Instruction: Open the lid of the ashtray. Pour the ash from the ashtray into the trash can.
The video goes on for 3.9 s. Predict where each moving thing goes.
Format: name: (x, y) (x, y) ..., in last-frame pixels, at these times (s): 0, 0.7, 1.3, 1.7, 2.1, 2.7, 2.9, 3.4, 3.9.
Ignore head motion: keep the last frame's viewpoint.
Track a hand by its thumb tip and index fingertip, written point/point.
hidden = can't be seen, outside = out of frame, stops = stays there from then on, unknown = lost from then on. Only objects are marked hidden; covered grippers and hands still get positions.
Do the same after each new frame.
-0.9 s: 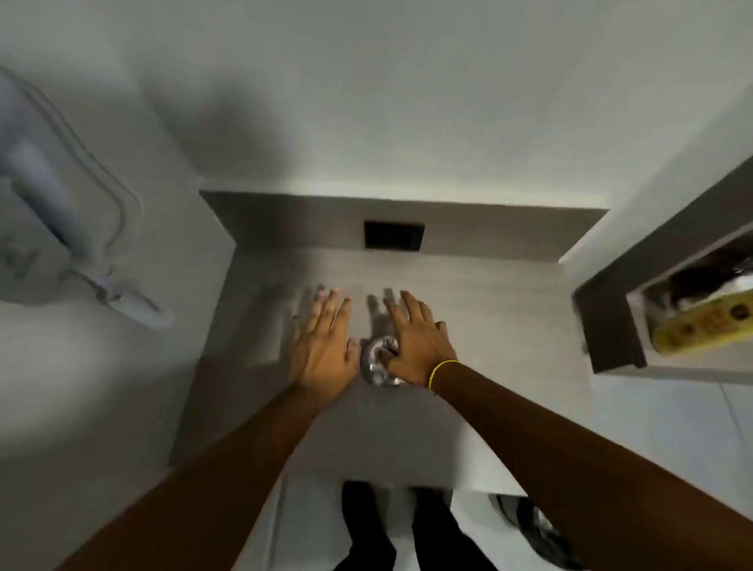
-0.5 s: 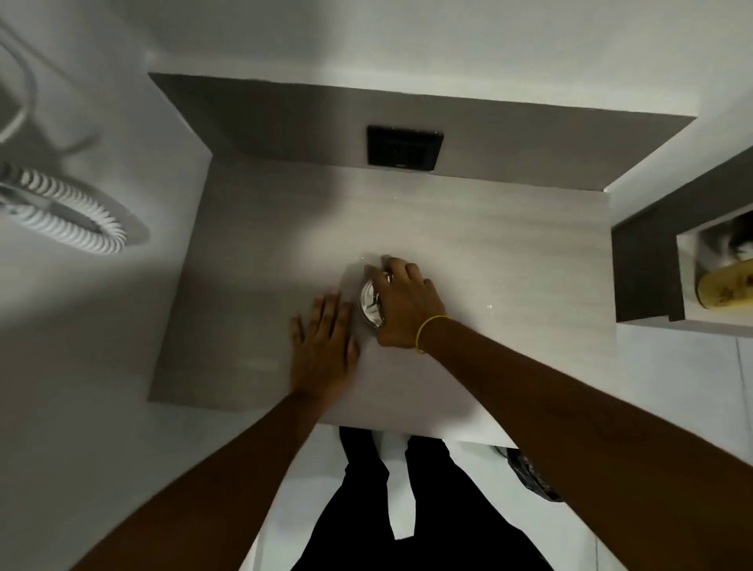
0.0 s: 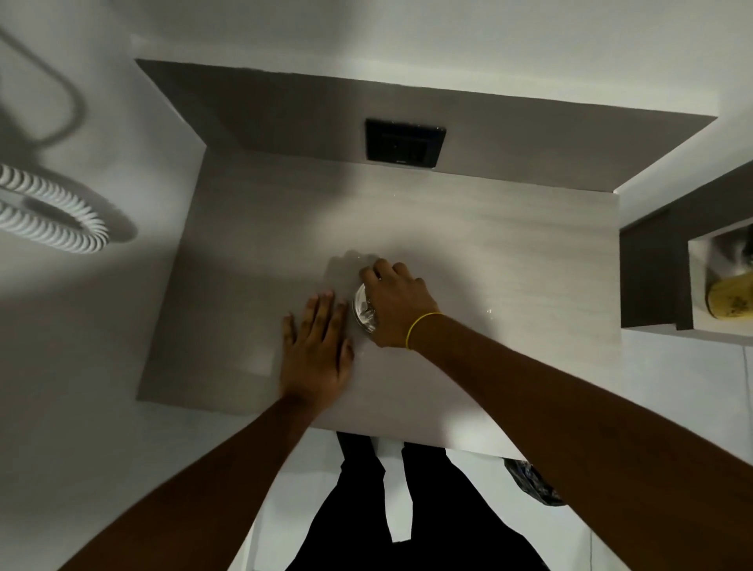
round metal ashtray lid with a center hole: (376, 304) (446, 297) (453, 305) (470, 305) stops
round metal ashtray bowl: hidden (385, 306) (385, 306) (385, 301) (563, 366) (668, 514) (630, 488) hidden hidden
left hand: (346, 340)/(337, 303) (344, 339)/(335, 301) (344, 339)/(336, 302) (344, 338)/(336, 301) (503, 461)/(535, 424) (578, 469)/(626, 454) (572, 465)/(624, 455) (567, 461)/(624, 451) (566, 463)/(627, 454)
right hand: (376, 337)/(369, 280) (431, 329)/(443, 265) (430, 322)/(449, 271) (413, 305)/(403, 272) (592, 384)/(601, 350) (678, 538)/(730, 540) (625, 502)/(677, 485) (574, 482)/(588, 447) (573, 476)/(577, 439)

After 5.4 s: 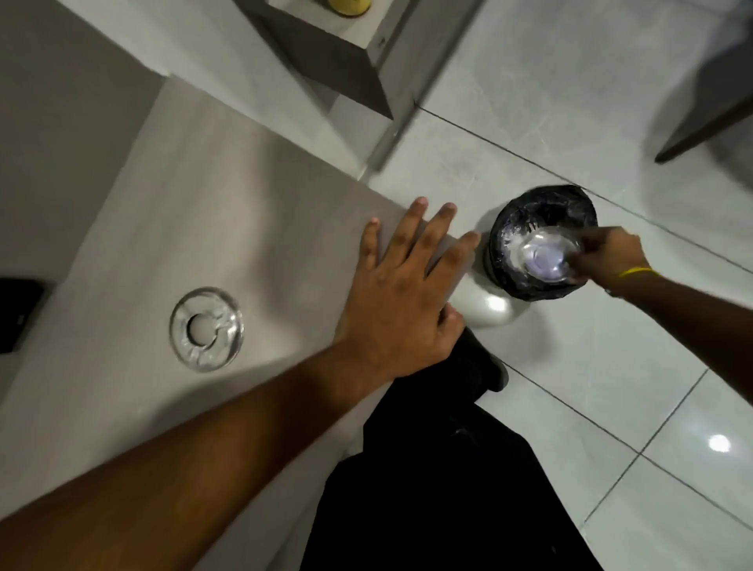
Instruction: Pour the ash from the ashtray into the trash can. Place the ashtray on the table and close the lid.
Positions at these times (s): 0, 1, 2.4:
round metal ashtray lid with a center hole: (206, 328) (206, 328) (131, 390)
round metal ashtray bowl: (547, 254) (120, 420) (108, 450)
left hand: (442, 309)/(462, 236) (202, 479)/(158, 451) (183, 472)/(137, 461)
right hand: (568, 264)/(565, 245) (148, 393)/(124, 399) (106, 459)/(80, 366)

